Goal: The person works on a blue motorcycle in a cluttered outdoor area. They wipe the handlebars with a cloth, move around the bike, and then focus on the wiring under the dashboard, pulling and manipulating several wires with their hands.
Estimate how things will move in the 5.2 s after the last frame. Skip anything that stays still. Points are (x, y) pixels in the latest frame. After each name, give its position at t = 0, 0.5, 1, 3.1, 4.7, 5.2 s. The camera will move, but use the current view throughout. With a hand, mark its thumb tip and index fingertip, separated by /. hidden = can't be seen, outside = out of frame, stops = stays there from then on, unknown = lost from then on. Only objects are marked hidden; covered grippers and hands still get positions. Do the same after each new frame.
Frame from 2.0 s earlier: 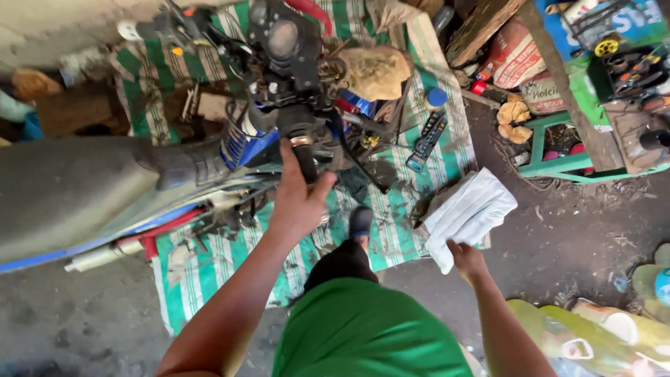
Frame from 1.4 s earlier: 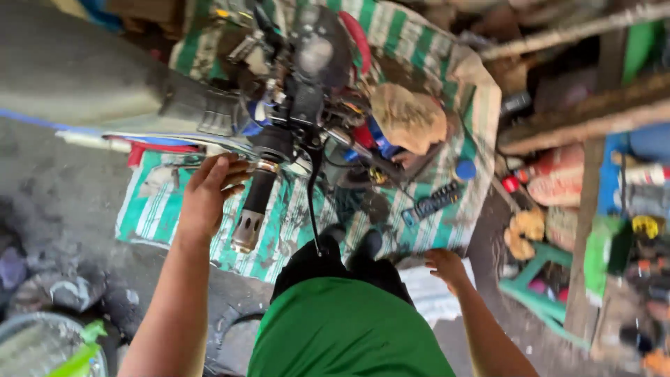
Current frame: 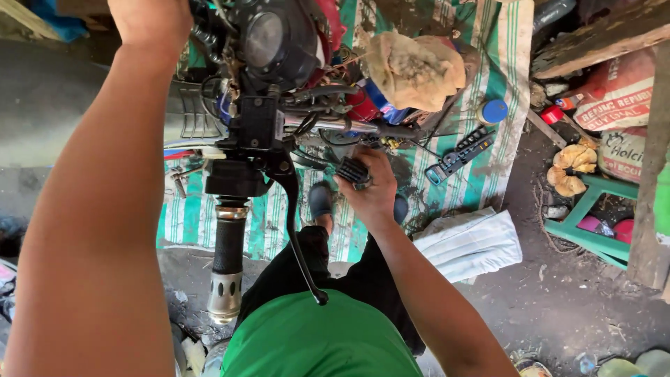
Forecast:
black finned regulator with metal tab: (354, 172) (359, 161) (341, 174) (317, 133) stops
right hand: (340, 173)/(356, 156) (343, 173)/(359, 151) (329, 190)/(335, 166) (334, 57)/(317, 30) (345, 17)/(336, 10) (326, 32)/(315, 32)

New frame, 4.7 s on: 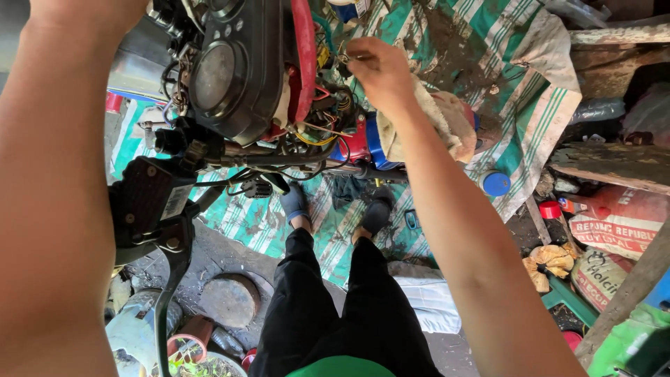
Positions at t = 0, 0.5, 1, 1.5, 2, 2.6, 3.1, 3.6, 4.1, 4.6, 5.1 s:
green-wrapped cable with bulb sockets: (343, 63) (329, 57) (343, 67) (393, 77) (337, 31) (327, 9) (333, 31) (335, 32) hidden hidden hidden
right hand: (350, 64)/(344, 52) (325, 70)/(313, 65) (348, 72)/(335, 21) (362, 47)/(352, 49) (314, 38)/(308, 40) (315, 6)/(309, 15) (313, 39)/(311, 34) (328, 42)/(323, 33) (311, 51)/(320, 28) (281, 64)/outside (271, 72)/(267, 1)

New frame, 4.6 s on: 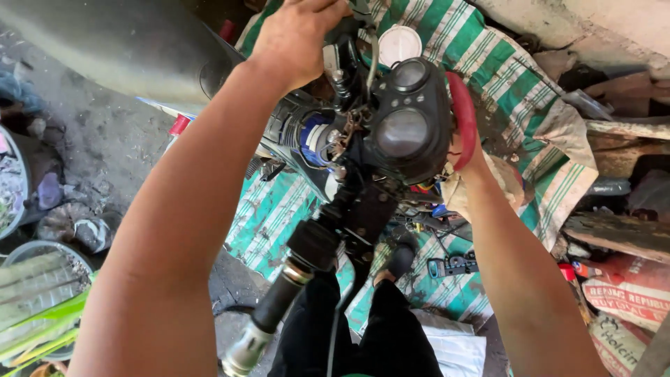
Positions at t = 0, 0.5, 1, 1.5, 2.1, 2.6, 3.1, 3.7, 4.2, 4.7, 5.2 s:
bundle of multicolored wires: hidden hidden hidden hidden (413, 152) (409, 157) (418, 168) (423, 174) stops
left hand: (313, 50)/(346, 2) (343, 42)/(368, 8) (341, 58)/(335, 62) (204, 166)/(200, 147) (421, 271)/(417, 263) (439, 241)/(437, 231) (434, 222)/(421, 211) (432, 215)/(426, 220) (442, 198)/(425, 183) (437, 198)/(415, 178) (418, 190)/(422, 194)
right hand: (429, 122)/(432, 77) (438, 128)/(442, 81) (400, 233)/(406, 221) (407, 247)/(400, 242) (433, 161)/(431, 154) (438, 157)/(432, 149) (430, 175)/(434, 164) (429, 166)/(423, 152) (423, 150)/(423, 150) (419, 155)/(411, 149) (421, 166)/(414, 153)

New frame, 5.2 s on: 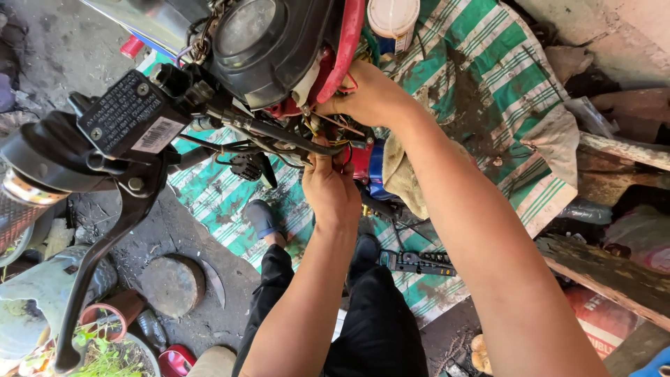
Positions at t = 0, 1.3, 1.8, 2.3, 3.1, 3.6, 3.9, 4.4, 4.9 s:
black finned regulator with metal tab: (246, 167) (246, 167) (246, 167) (246, 167) (274, 208) (284, 206) (286, 205) (277, 223) (283, 218)
green-wrapped cable with bulb sockets: hidden hidden hidden hidden hidden hidden hidden (402, 104) (389, 105)
left hand: (320, 145)/(324, 151) (338, 147)/(331, 147) (323, 139)/(331, 135) (324, 172)/(326, 153) (253, 190)/(277, 193) (264, 187)/(292, 184) (269, 185)/(289, 189) (272, 203)/(281, 204) (269, 196)/(277, 201)
right hand: (312, 108)/(314, 92) (329, 88)/(322, 90) (338, 99)/(323, 88) (336, 104)/(329, 83) (333, 93)/(329, 101) (327, 95)/(323, 91) (327, 109)/(321, 92) (407, 116)/(420, 98) (382, 105)/(383, 101)

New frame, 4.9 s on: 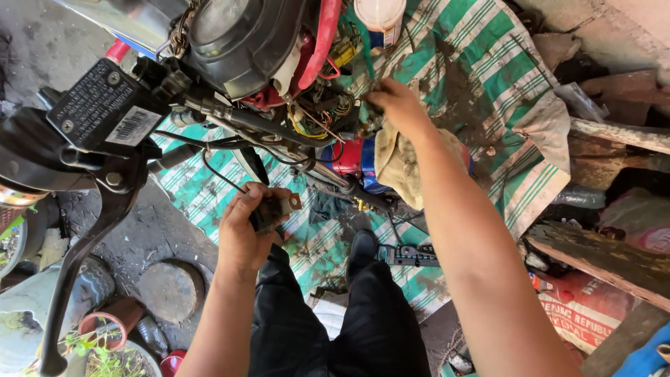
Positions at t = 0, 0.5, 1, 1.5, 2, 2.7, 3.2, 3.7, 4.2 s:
black finned regulator with metal tab: (269, 213) (269, 212) (266, 212) (263, 217) (240, 186) hidden hidden hidden hidden
green-wrapped cable with bulb sockets: (373, 96) (412, 125) (421, 123) (415, 129) (409, 131) (419, 131) (429, 128) (421, 128) (415, 128)
left hand: (254, 191)/(263, 196) (257, 189)/(265, 193) (255, 189)/(262, 191) (258, 196)/(258, 198) (253, 188)/(249, 178) unknown
right hand: (365, 96)/(366, 93) (421, 92)/(394, 98) (429, 105)/(389, 98) (436, 100)/(394, 102) (425, 114)/(389, 115) (430, 123)/(409, 126) (446, 120)/(414, 120) (440, 117)/(407, 120) (440, 114)/(402, 118)

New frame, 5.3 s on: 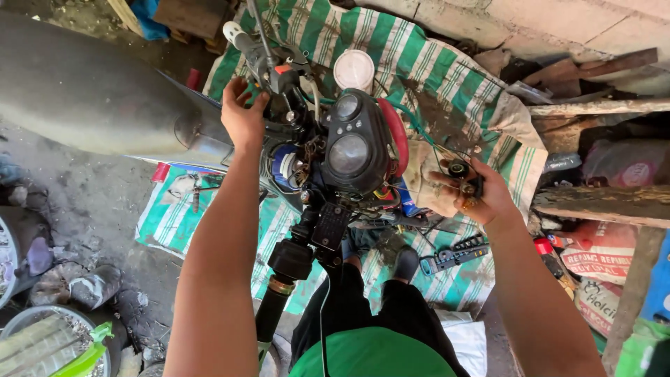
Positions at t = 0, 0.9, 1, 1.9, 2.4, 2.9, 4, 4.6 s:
left hand: (264, 93)/(236, 77) (260, 84)/(232, 63) (259, 83)/(232, 62) (260, 82)/(237, 64) (257, 84)/(241, 72) (253, 74)/(239, 60) (246, 73)/(245, 59) (232, 73)/(237, 60)

